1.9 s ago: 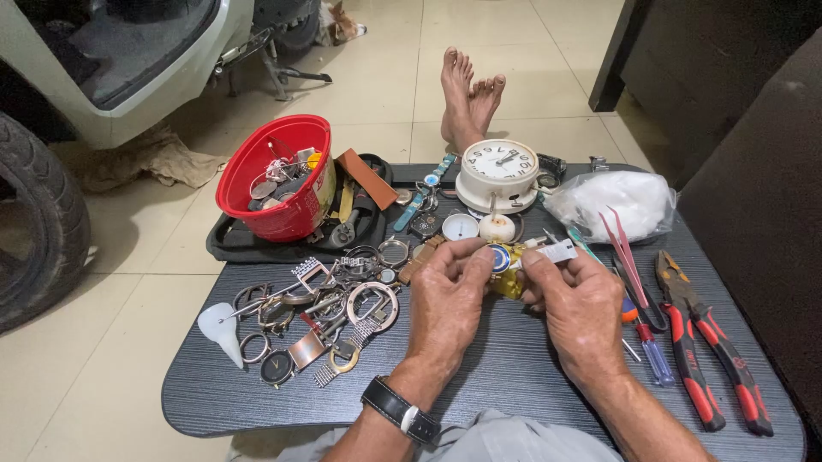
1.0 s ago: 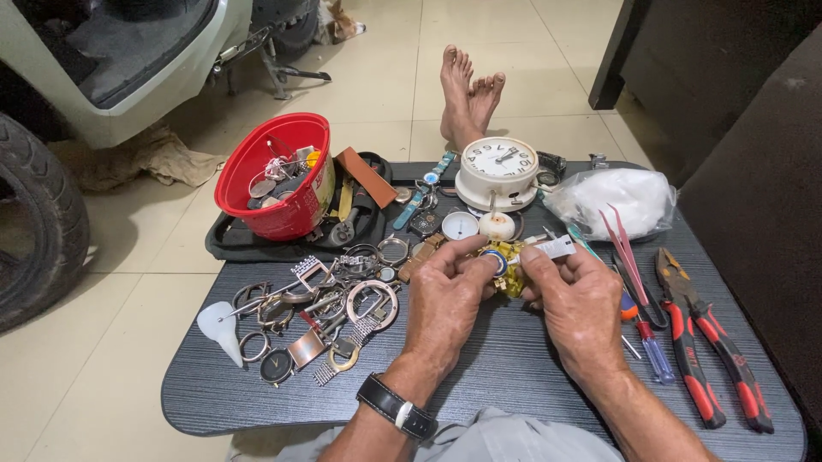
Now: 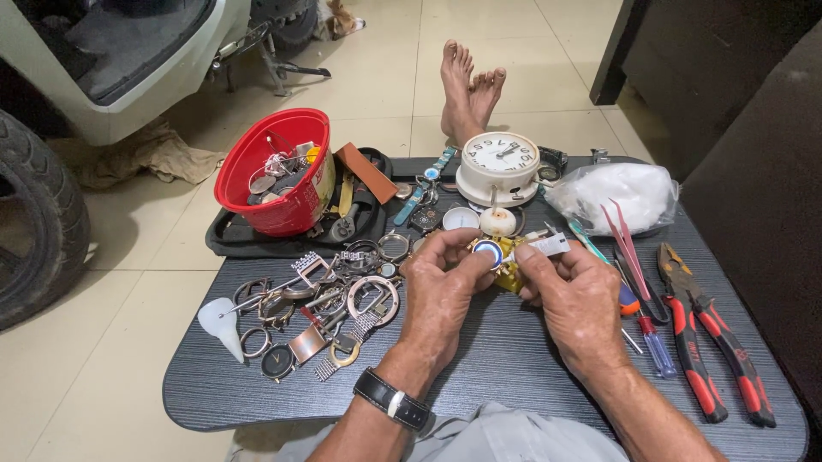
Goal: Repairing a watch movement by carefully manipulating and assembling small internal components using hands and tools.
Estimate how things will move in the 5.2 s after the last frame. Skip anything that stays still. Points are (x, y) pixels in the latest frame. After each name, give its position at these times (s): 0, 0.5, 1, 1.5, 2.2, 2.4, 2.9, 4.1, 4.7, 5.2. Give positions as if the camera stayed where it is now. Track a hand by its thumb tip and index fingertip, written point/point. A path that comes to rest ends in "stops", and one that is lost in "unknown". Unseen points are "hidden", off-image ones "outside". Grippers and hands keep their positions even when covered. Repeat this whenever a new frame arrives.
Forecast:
left hand: (493, 255)/(478, 232) (493, 253)/(472, 245) (496, 252)/(477, 253) (494, 246)/(483, 241) (499, 259)/(493, 249) (499, 257)/(491, 249) (495, 254)/(488, 244) (496, 257)/(490, 248) (495, 255)/(489, 246) (490, 249)/(482, 232)

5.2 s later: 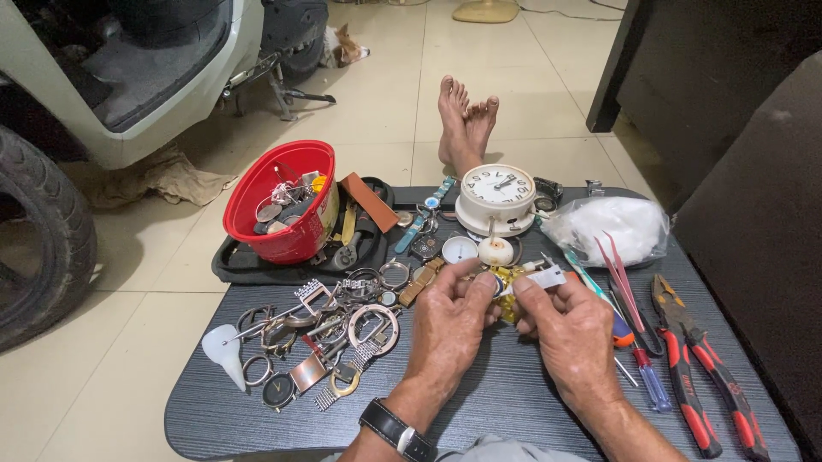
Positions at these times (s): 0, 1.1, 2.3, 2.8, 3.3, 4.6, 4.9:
left hand: (491, 284)/(483, 267) (498, 285)/(486, 285) (496, 286)/(487, 285) (496, 283)/(483, 283) (496, 284)/(484, 285) stops
right hand: (521, 289)/(524, 303) (514, 294)/(517, 304) (525, 288)/(525, 295) (524, 281)/(529, 293) (531, 279)/(534, 291) stops

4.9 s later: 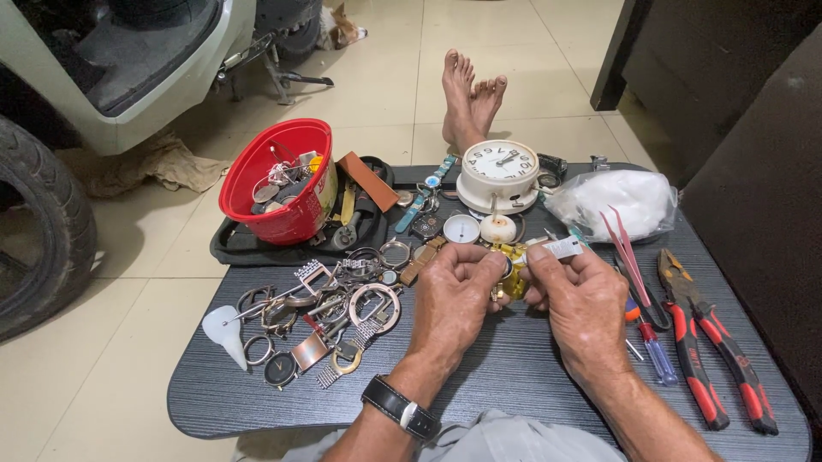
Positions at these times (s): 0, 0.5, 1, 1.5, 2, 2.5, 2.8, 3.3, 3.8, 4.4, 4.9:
gold watch with blue bezel: (503, 267) (506, 270) (498, 260) (497, 258) (498, 260) (486, 256) (481, 257) stops
small white glue tube: (560, 249) (562, 249) (552, 251) (555, 251) (565, 250) (559, 260) (567, 264) (536, 282) stops
left hand: (499, 258)/(491, 260) (501, 262)/(492, 260) (491, 252)/(482, 257) (488, 248)/(473, 251) (488, 249)/(481, 243) (472, 244)/(468, 240) (468, 245)/(467, 242) (493, 258)/(478, 239) (491, 270)/(477, 233) (488, 272)/(474, 229) (476, 270)/(481, 226)
right hand: (536, 250)/(537, 259) (536, 248)/(538, 258) (524, 255)/(528, 267) (526, 251)/(530, 261) (539, 248)/(542, 257) (533, 271)/(545, 283) (540, 280)/(545, 297) (557, 269)/(575, 262) (616, 253)/(646, 245) (622, 242)/(629, 240) (533, 280)/(536, 260)

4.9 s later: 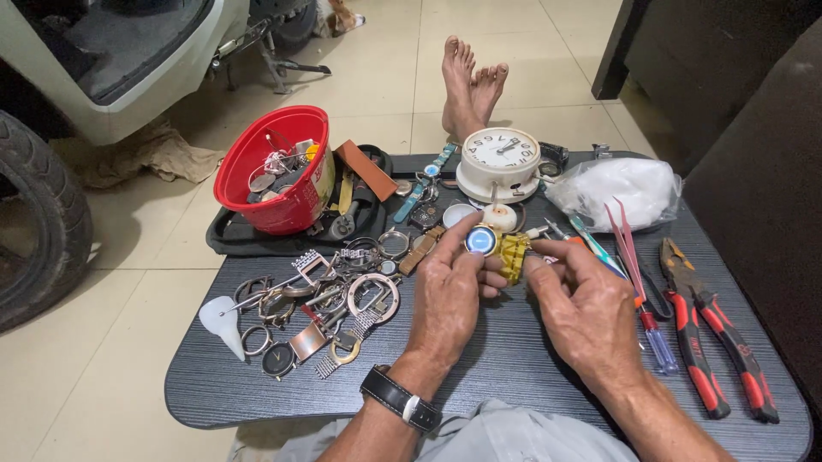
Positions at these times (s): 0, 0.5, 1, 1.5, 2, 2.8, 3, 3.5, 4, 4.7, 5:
gold watch with blue bezel: (480, 241) (478, 250) (445, 260) (439, 251) (468, 251) (492, 248) (495, 237) (479, 239) (469, 243) (467, 255) (470, 254)
yellow plastic watch holder: (512, 258) (512, 258) (500, 252) (549, 242) (556, 240) (557, 241) (560, 240) (534, 241) (536, 240) (520, 241) (523, 240)
left hand: (476, 260)/(482, 214) (484, 251)/(487, 233) (462, 257)/(455, 229) (463, 241)/(455, 227) (470, 260)/(472, 236) (486, 265)/(496, 238) (537, 310)/(517, 290) (476, 246)/(473, 238) (467, 255)/(467, 226) (479, 253)/(471, 235) (468, 251)/(463, 232)
right hand: (534, 270)/(538, 249) (506, 292)/(506, 264) (492, 276)/(533, 224) (537, 263)/(585, 234) (545, 264)/(597, 233) (546, 265)/(594, 232) (551, 263)/(598, 233) (524, 266)/(568, 224) (521, 262)/(567, 227) (511, 265)/(550, 225) (511, 261)/(554, 223)

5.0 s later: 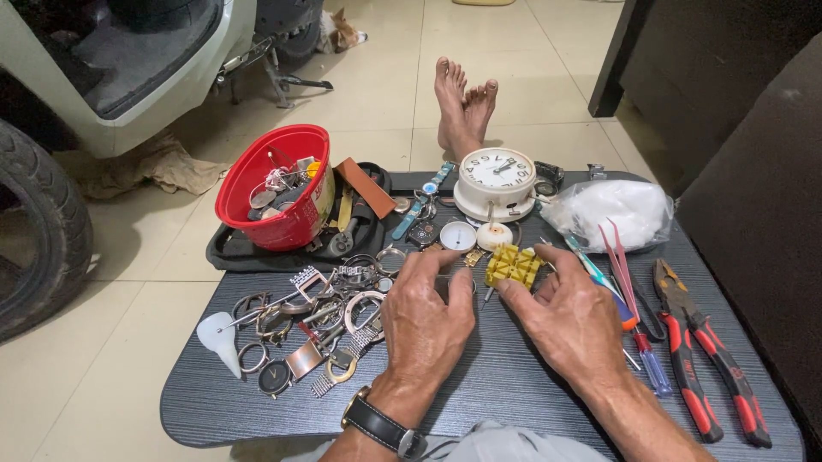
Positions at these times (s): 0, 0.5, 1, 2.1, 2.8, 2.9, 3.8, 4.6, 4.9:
watch with brown strap: (412, 270) (412, 270) (433, 254) (431, 245) (420, 223) (413, 223) (419, 209) (406, 228) (406, 228)
small round watch crystal: (401, 204) (401, 204) (401, 204) (401, 204) hidden hidden hidden (481, 218) (496, 273)
left hand: (460, 276)/(456, 257) (432, 267)/(418, 234) (427, 268)/(420, 253) (427, 256)/(419, 237) (407, 234)/(402, 218) (401, 231)/(395, 211) (407, 207)/(389, 195) (468, 222)/(472, 204) (479, 275)/(491, 255)
right hand: (502, 286)/(545, 248) (518, 286)/(533, 263) (518, 287)/(530, 268) (515, 287)/(527, 271) (516, 287)/(526, 271) (516, 286)/(525, 269) (516, 288)/(525, 271) (512, 282)/(538, 257) (533, 275)/(529, 262)

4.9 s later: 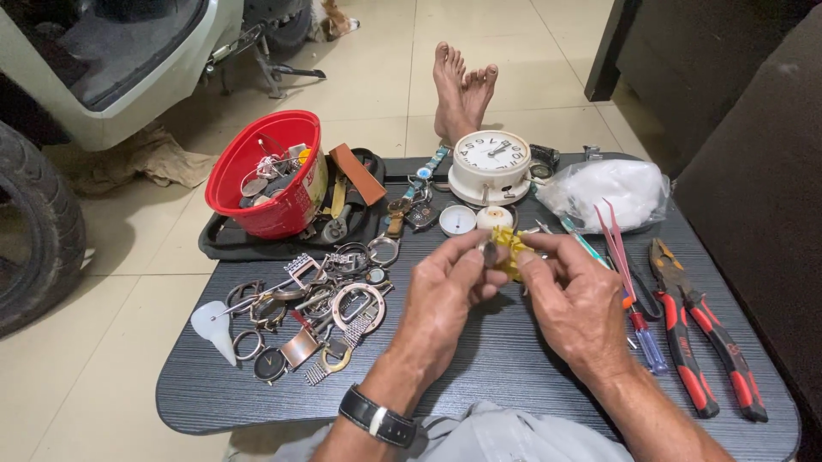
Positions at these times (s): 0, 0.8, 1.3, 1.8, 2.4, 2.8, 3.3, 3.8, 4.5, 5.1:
yellow plastic watch holder: (509, 250) (509, 250) (509, 250) (513, 253) (492, 237) (486, 246) (519, 237) (511, 293) (494, 273) (503, 282)
small round watch crystal: (491, 254) (495, 261) (486, 264) (472, 258) (461, 255) (449, 252) (443, 251) hidden hidden hidden
left hand: (474, 256)/(486, 236) (483, 266)/(499, 252) (477, 266)/(488, 237) (463, 257)/(475, 232) (452, 252)/(464, 231) (435, 249)/(447, 234) (430, 247)/(444, 234) (453, 249)/(461, 237) (453, 249)/(452, 235) (449, 256)/(462, 248)
right hand: (529, 255)/(524, 242) (503, 272)/(500, 255) (529, 267)/(527, 257) (509, 277)/(554, 226) (487, 260)/(520, 220) (488, 273)/(514, 223) (519, 270)/(558, 236) (519, 326)/(549, 273) (508, 278)/(534, 241) (496, 307)/(542, 274)

